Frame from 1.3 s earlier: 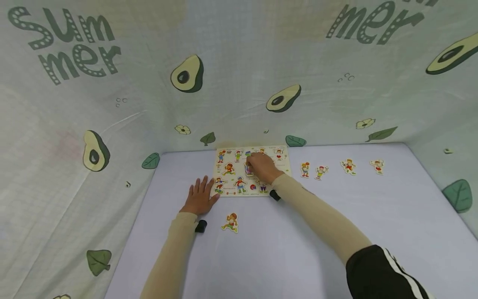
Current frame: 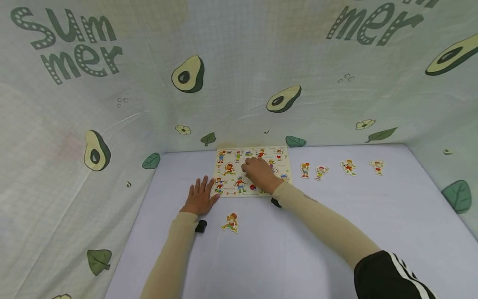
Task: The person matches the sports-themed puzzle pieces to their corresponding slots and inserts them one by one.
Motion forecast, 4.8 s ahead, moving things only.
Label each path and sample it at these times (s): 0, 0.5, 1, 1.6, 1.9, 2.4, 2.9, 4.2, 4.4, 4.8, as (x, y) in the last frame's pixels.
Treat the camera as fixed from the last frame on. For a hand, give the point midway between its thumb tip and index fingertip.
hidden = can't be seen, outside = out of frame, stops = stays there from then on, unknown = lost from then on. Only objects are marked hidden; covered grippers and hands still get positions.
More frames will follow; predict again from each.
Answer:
puzzle piece of running child: (231, 222) (231, 222) (231, 222) (230, 223) (230, 223) (232, 221) (239, 190) (230, 169) stops
right hand: (245, 175) (238, 203) (232, 222) (230, 225) (231, 223) (235, 219) (240, 192) (230, 167) stops

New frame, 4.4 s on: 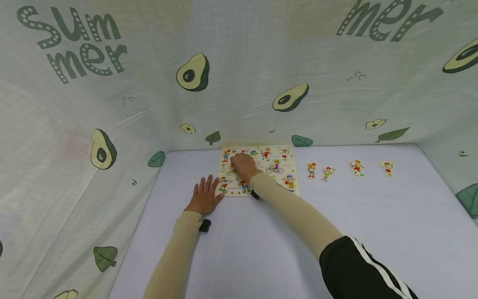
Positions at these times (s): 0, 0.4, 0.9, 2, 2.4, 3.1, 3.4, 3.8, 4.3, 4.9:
puzzle piece of child in blue trousers: (311, 170) (311, 170) (311, 170) (311, 170) (311, 170) (311, 170) (313, 171) (313, 171) (306, 168) (285, 162)
right hand: (234, 166) (232, 167) (234, 166) (295, 169) (315, 173) (319, 174) (317, 173) (316, 172) (310, 168) (285, 161)

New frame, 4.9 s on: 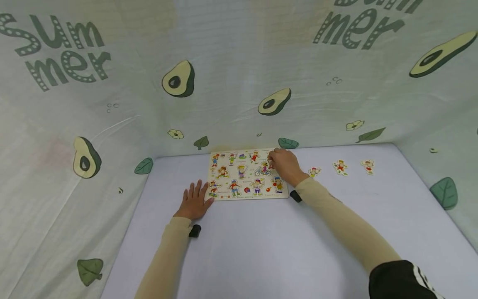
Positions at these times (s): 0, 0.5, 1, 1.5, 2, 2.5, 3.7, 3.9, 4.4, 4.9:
puzzle piece of child in blue trousers: (271, 163) (253, 164) (240, 164) (229, 163) (221, 160) (216, 160) stops
right hand: (272, 162) (253, 163) (238, 164) (227, 163) (220, 160) (216, 161) (214, 157) (215, 159) (223, 158) (248, 160)

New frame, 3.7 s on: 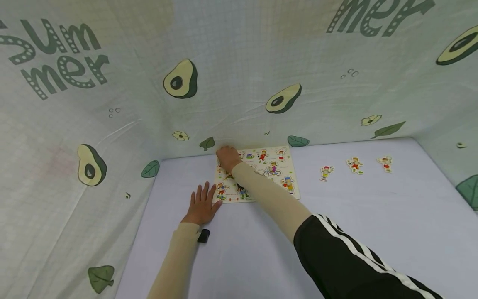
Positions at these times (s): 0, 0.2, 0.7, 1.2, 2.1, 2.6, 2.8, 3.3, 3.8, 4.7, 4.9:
puzzle piece of child in green shirt: (326, 173) (326, 173) (326, 173) (326, 173) (326, 173) (326, 173) (326, 173) (327, 173) (326, 173) (294, 165) (284, 163)
right hand: (221, 158) (222, 159) (229, 159) (256, 161) (315, 169) (334, 173) (338, 174) (331, 176) (330, 175) (295, 165) (285, 164)

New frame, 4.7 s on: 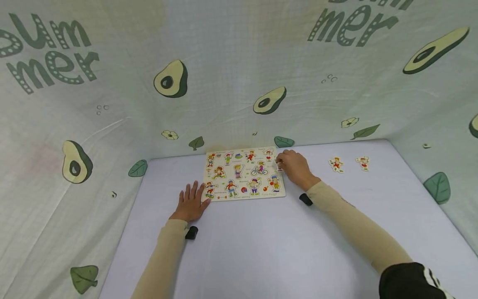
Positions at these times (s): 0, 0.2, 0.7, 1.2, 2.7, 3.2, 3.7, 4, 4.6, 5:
puzzle piece of child in green shirt: (280, 164) (270, 162) (252, 160) (240, 158) (227, 157) stops
right hand: (281, 164) (271, 163) (251, 161) (238, 157) (227, 157) (226, 159) (234, 154) (247, 152) (283, 156) (309, 159)

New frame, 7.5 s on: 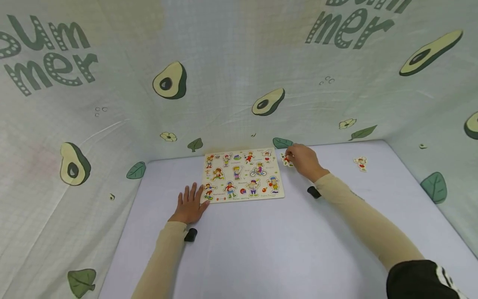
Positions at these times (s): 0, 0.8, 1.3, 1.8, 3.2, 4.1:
puzzle piece of child in red: (288, 159) (261, 158) (251, 158) stops
right hand: (291, 158) (261, 155) (253, 155) (252, 154) (249, 156) (290, 161)

